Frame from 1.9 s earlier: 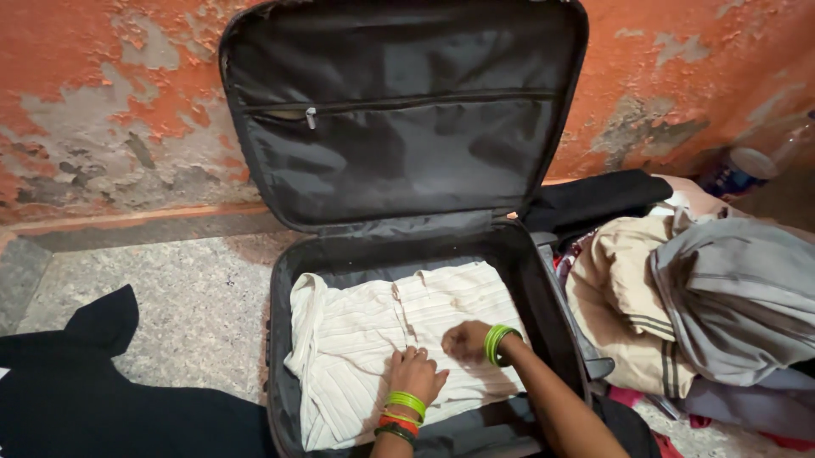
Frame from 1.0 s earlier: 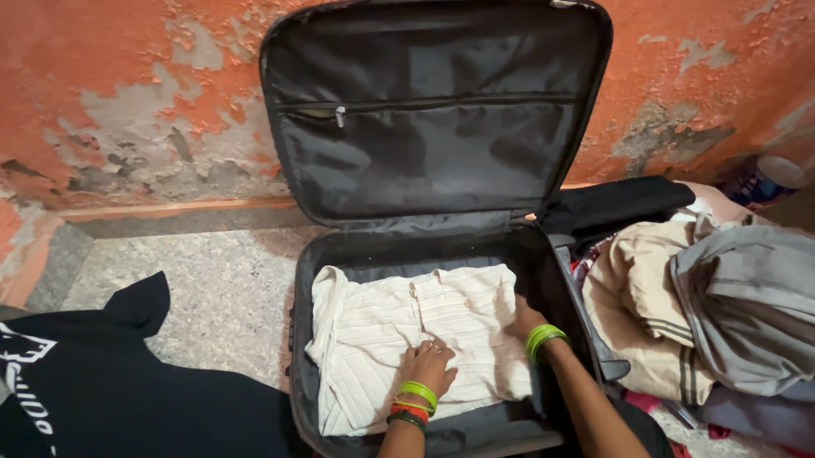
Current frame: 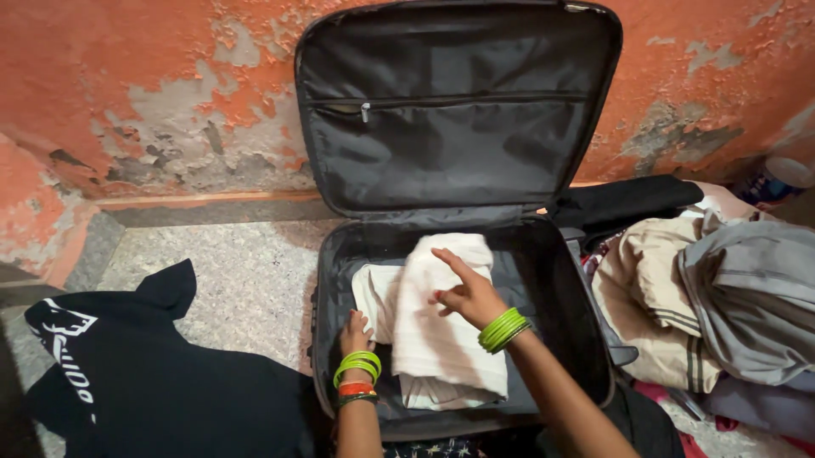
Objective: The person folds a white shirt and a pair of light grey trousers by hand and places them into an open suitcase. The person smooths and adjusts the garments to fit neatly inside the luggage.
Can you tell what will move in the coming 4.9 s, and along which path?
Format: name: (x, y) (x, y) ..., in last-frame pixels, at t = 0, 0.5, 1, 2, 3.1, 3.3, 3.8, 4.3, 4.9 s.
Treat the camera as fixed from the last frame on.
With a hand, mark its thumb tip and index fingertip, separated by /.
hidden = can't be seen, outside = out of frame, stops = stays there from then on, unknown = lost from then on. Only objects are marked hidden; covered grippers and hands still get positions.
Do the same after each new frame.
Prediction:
white striped collared shirt: (433, 324) (431, 328) (429, 324) (435, 325) (420, 322) (419, 323) (424, 327) (461, 241) (418, 350)
left hand: (357, 309)/(362, 312) (389, 339)/(375, 335) (405, 348)/(405, 333) (396, 284)/(382, 289) (424, 354)/(414, 323) (426, 354)/(417, 333) (394, 317)/(392, 314) (354, 308)/(362, 304) (348, 311)/(347, 309)
right hand: (449, 296)/(445, 256) (457, 346)/(459, 322) (456, 353)/(444, 341) (436, 377)/(433, 371) (462, 321)/(479, 303) (460, 316)/(475, 311) (455, 305)/(459, 299) (481, 258)/(464, 226) (453, 350)/(446, 336)

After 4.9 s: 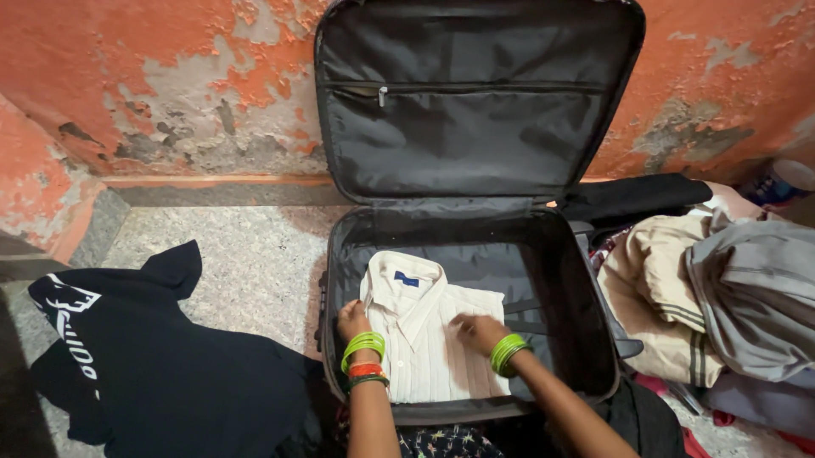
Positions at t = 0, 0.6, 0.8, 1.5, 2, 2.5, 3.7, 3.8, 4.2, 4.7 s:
white striped collared shirt: (427, 337) (434, 339) (436, 333) (435, 336) (441, 334) (444, 338) (444, 340) (444, 340) (444, 340) (437, 342)
left hand: (357, 297)/(356, 295) (357, 297)/(362, 293) (357, 309)/(352, 300) (391, 295)/(387, 304) (398, 305)/(395, 301) (420, 317)/(412, 321) (379, 319)/(375, 326) (374, 316)/(371, 319) (399, 311)/(365, 319) (400, 322)/(388, 322)
right hand: (461, 338)/(454, 325) (478, 308)/(487, 303) (495, 298)/(500, 297) (486, 308)/(485, 309) (491, 315)/(493, 318) (496, 311)/(492, 315) (510, 331)/(516, 329) (509, 333)/(519, 330) (493, 337)/(507, 347) (477, 336)/(484, 335)

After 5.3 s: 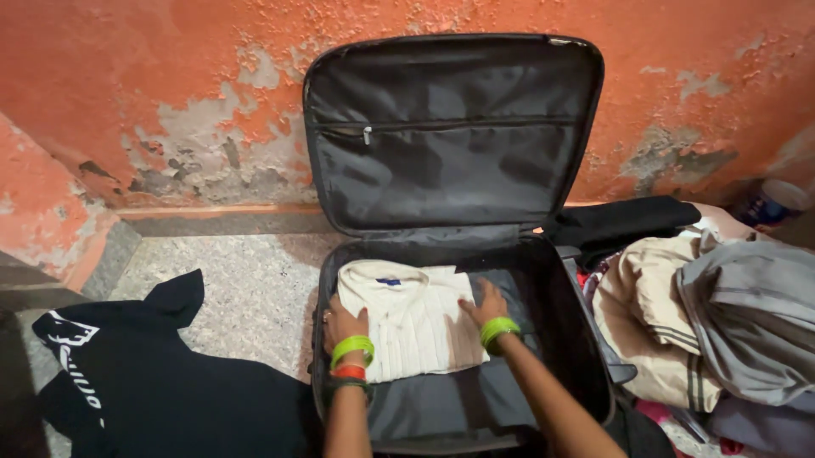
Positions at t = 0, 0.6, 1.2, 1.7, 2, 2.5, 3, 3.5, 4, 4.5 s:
white striped collared shirt: (410, 321) (403, 302) (411, 290) (435, 325) (459, 361) (472, 363) (456, 367) (469, 353) stops
light grey trousers: (751, 318) (751, 318) (751, 318) (751, 318) (751, 318) (804, 315) (772, 310) (781, 217) (511, 343) (507, 343)
left hand: (366, 310)/(337, 297) (393, 356)/(374, 318) (397, 354)/(375, 314) (434, 376)/(413, 341) (423, 387)/(410, 357) (419, 387)/(410, 359) (419, 387)/(410, 361) (413, 364)/(404, 349) (398, 345)/(380, 345) (414, 337)/(378, 322)
right hand: (458, 303)/(479, 281) (433, 367)/(433, 327) (426, 383)/(429, 333) (446, 379)/(441, 340) (500, 351)/(504, 337) (750, 290)/(731, 291) (763, 267)/(753, 274) (785, 173)/(761, 163) (461, 418)/(464, 421) (463, 438)/(469, 420)

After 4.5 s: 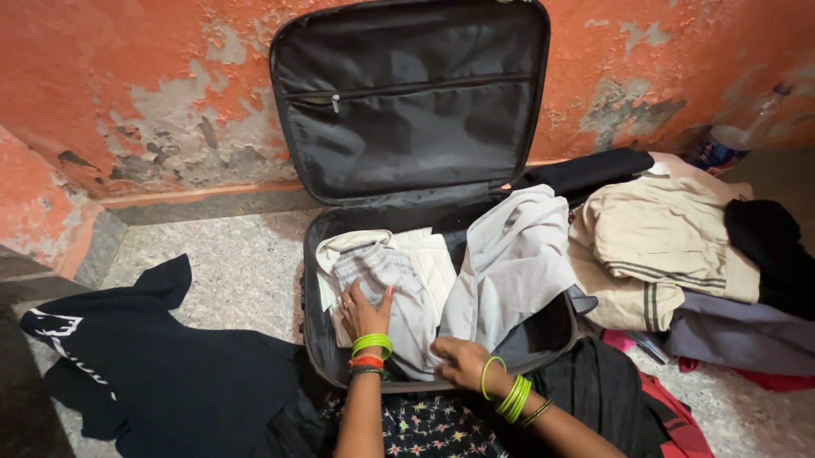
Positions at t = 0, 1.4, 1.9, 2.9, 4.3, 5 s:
light grey trousers: (478, 290) (464, 290) (432, 267) (460, 274) (425, 269) (363, 306)
left hand: (391, 291)/(357, 280) (325, 303)/(344, 285) (292, 302)/(324, 270) (331, 290)/(351, 280) (341, 264)/(332, 239) (222, 331)/(200, 295)
right hand: (437, 372)/(441, 356) (427, 322)/(435, 303) (487, 205)/(481, 195) (394, 323)/(369, 300) (438, 305)/(431, 282) (495, 246)/(485, 234)

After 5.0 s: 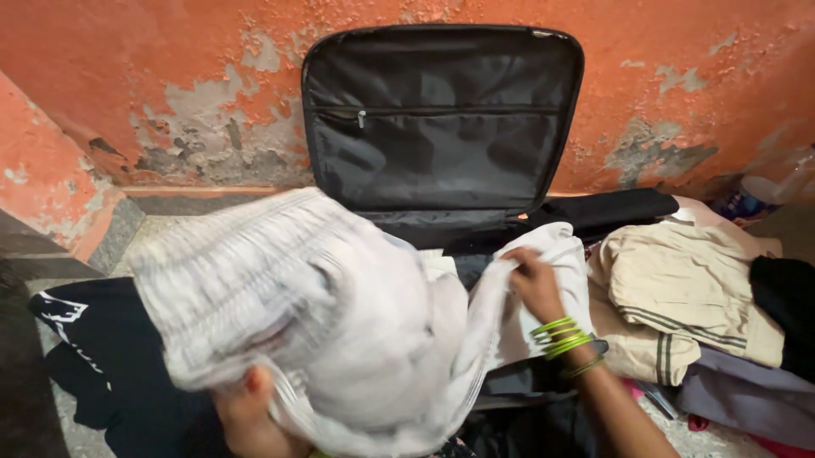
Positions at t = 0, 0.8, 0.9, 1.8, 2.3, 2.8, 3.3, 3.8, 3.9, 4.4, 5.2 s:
light grey trousers: (376, 324) (424, 258) (431, 240) (437, 287) (447, 298) (469, 297) (459, 300) (460, 300) (462, 300) (459, 304) (466, 297)
left hand: (240, 345)/(222, 305) (257, 279)/(250, 268) (254, 283)/(248, 271) (296, 322)/(288, 314) (369, 334)/(354, 320) (379, 336)/(373, 339) (368, 331)/(368, 343) (370, 330)/(362, 321) (369, 330)/(362, 319) (365, 330)/(363, 321) (387, 347)/(387, 315)
right hand: (510, 272)/(502, 260) (658, 213)/(667, 209) (619, 238)/(631, 229) (614, 238)/(615, 227) (477, 304)/(478, 277) (415, 298)/(408, 301) (370, 349)/(375, 312) (386, 343)/(386, 320) (380, 350)/(384, 321) (383, 348)/(385, 324) (392, 347)/(391, 331)

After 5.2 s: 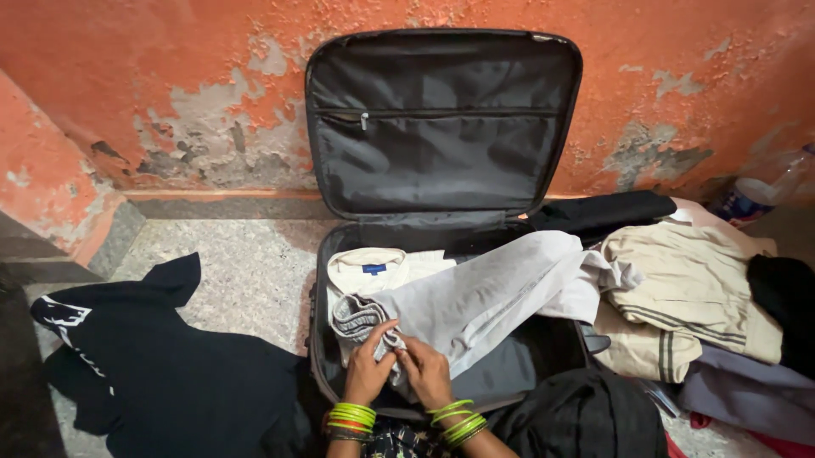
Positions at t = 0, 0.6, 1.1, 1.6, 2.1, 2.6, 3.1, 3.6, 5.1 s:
light grey trousers: (474, 300) (466, 301) (458, 287) (454, 289) (445, 303) (450, 304) (444, 316) (411, 327) (405, 326)
left hand: (396, 351)/(395, 320) (372, 341)/(372, 332) (312, 278)/(299, 268) (307, 262)/(296, 249) (287, 309)/(278, 297) (453, 343)/(443, 314) (413, 336)/(417, 319) (328, 338)/(328, 324) (333, 333)/(332, 327)
right hand: (400, 351)/(399, 335) (406, 355)/(404, 330) (481, 307)/(470, 292) (466, 349)/(467, 328) (486, 333)/(487, 324) (484, 335)/(482, 325) (497, 333)/(488, 314) (497, 350)/(496, 341) (457, 311)/(450, 305)

